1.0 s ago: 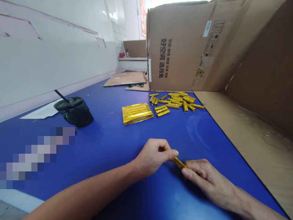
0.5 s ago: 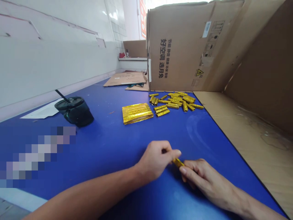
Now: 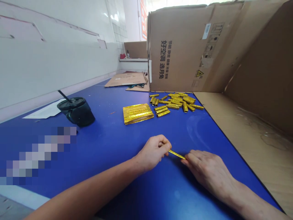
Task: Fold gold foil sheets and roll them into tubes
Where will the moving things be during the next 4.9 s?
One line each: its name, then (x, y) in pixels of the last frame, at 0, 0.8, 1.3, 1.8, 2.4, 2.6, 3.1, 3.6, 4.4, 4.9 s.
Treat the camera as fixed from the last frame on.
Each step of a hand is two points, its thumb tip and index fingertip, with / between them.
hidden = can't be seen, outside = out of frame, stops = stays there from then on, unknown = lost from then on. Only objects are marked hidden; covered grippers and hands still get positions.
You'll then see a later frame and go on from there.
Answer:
folded gold foil sheet: (177, 155) (180, 159) (178, 153) (177, 151) (181, 167) (182, 162) (179, 155) (182, 163) (180, 158) (180, 153)
left hand: (171, 145)/(169, 148) (178, 153)/(173, 161) (172, 141)/(167, 149) (170, 135)/(167, 154) (185, 167)/(179, 172) (177, 157)/(173, 161) (174, 144)/(168, 157) (179, 161)/(177, 166) (175, 156)/(172, 161) (171, 150)/(169, 155)
right hand: (184, 161)/(189, 168) (182, 166)/(190, 183) (183, 160)/(190, 175) (189, 158)/(194, 165) (180, 172)/(187, 182) (184, 167)/(194, 182) (187, 158)/(191, 164) (181, 167)/(190, 178) (183, 166)/(181, 161) (188, 158)/(195, 171)

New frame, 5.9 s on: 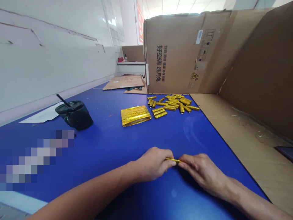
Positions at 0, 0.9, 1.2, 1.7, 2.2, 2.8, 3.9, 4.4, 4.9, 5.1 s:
folded gold foil sheet: (174, 160) (179, 157) (176, 165) (178, 157) (177, 151) (180, 162) (175, 154) (178, 164) (177, 158) (177, 161)
left hand: (173, 161)/(171, 166) (171, 156)/(172, 163) (177, 170)/(176, 173) (168, 156)/(167, 163) (167, 150)/(167, 156) (173, 160)/(172, 168) (168, 153)/(170, 157) (176, 164)/(176, 170) (173, 154)/(172, 164) (175, 160)/(173, 165)
right hand: (180, 163)/(185, 173) (184, 160)/(191, 172) (178, 166)/(193, 178) (185, 157)/(194, 172) (186, 149)/(186, 167) (178, 167)/(183, 174) (181, 159)/(188, 169) (177, 167)/(185, 177) (181, 161)/(183, 167) (180, 164)/(184, 173)

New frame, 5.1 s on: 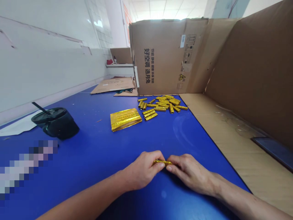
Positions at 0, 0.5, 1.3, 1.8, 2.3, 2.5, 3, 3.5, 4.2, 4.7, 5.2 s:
folded gold foil sheet: (165, 163) (165, 162) (163, 156) (166, 166) (162, 161) (164, 162) (163, 160) (162, 159) (164, 160) (166, 160) (161, 151)
left hand: (163, 162)/(162, 167) (161, 161)/(161, 166) (158, 151)/(157, 163) (162, 163)/(161, 174) (160, 153)/(158, 165) (162, 162)/(160, 168) (157, 158)/(155, 165) (158, 158)/(156, 158) (156, 157)/(158, 158) (157, 158)/(161, 155) (153, 148)/(158, 145)
right hand: (167, 166)/(172, 174) (167, 163)/(168, 173) (170, 159)/(174, 166) (166, 168)/(173, 178) (168, 163)/(173, 169) (167, 167)/(167, 167) (169, 163)/(177, 172) (170, 161)/(170, 163) (170, 154)/(175, 164) (170, 151)/(173, 161) (172, 153)/(174, 153)

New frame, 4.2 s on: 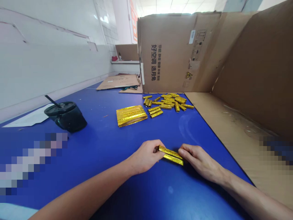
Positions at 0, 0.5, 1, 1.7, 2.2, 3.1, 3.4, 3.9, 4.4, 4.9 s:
folded gold foil sheet: (172, 156) (173, 156) (168, 147) (171, 148) (172, 155) (171, 167) (171, 169) (173, 168) (174, 162) (176, 157)
left hand: (163, 153)/(165, 154) (165, 154)/(168, 151) (160, 144)/(165, 141) (167, 153)/(171, 144) (168, 154)/(172, 154) (170, 160)/(174, 160) (169, 159)/(174, 162) (167, 163)/(177, 163) (167, 163)/(174, 159) (168, 165)/(178, 158)
right hand: (178, 151)/(183, 160) (179, 148)/(181, 157) (180, 149)/(182, 149) (182, 144)/(185, 150) (181, 146)/(180, 149) (177, 150)/(180, 158) (177, 155)/(182, 161) (177, 153)/(183, 162) (180, 148)/(183, 156) (181, 144)/(181, 143)

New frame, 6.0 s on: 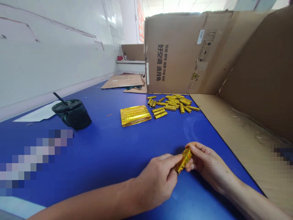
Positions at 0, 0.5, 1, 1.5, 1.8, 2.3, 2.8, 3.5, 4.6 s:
folded gold foil sheet: (184, 160) (186, 164) (182, 159) (181, 161) (184, 161) (185, 163) (182, 168) (182, 164) (184, 163)
left hand: (173, 170)/(189, 164) (177, 176)/(194, 165) (180, 168)/(183, 156) (182, 166)/(184, 158) (183, 169)/(186, 162) (177, 167)/(185, 159) (177, 168)/(185, 163) (176, 167)/(185, 167) (181, 166)/(182, 161)
right hand: (189, 146)/(187, 149) (189, 145)/(188, 152) (193, 146)/(190, 150) (188, 167)/(183, 162) (190, 167)/(182, 164) (194, 167)/(185, 166) (191, 171)/(185, 169) (185, 172)/(183, 170) (185, 166)/(184, 162)

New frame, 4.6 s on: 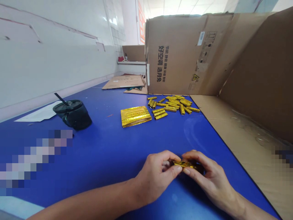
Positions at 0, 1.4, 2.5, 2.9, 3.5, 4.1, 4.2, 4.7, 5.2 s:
folded gold foil sheet: (185, 164) (182, 160) (181, 165) (182, 166) (180, 169) (178, 162) (177, 161) stops
left hand: (181, 167)/(182, 163) (176, 160)/(176, 162) (179, 164)/(179, 161) (176, 160)/(177, 160) (177, 163)/(178, 163) (176, 157)/(176, 156) (175, 155)/(175, 156) stops
right hand: (185, 167)/(184, 164) (185, 166)/(184, 163) (184, 167)/(181, 170) (184, 168)/(179, 169) (183, 165)/(184, 177) (183, 161)/(177, 162) (183, 160)/(176, 161) stops

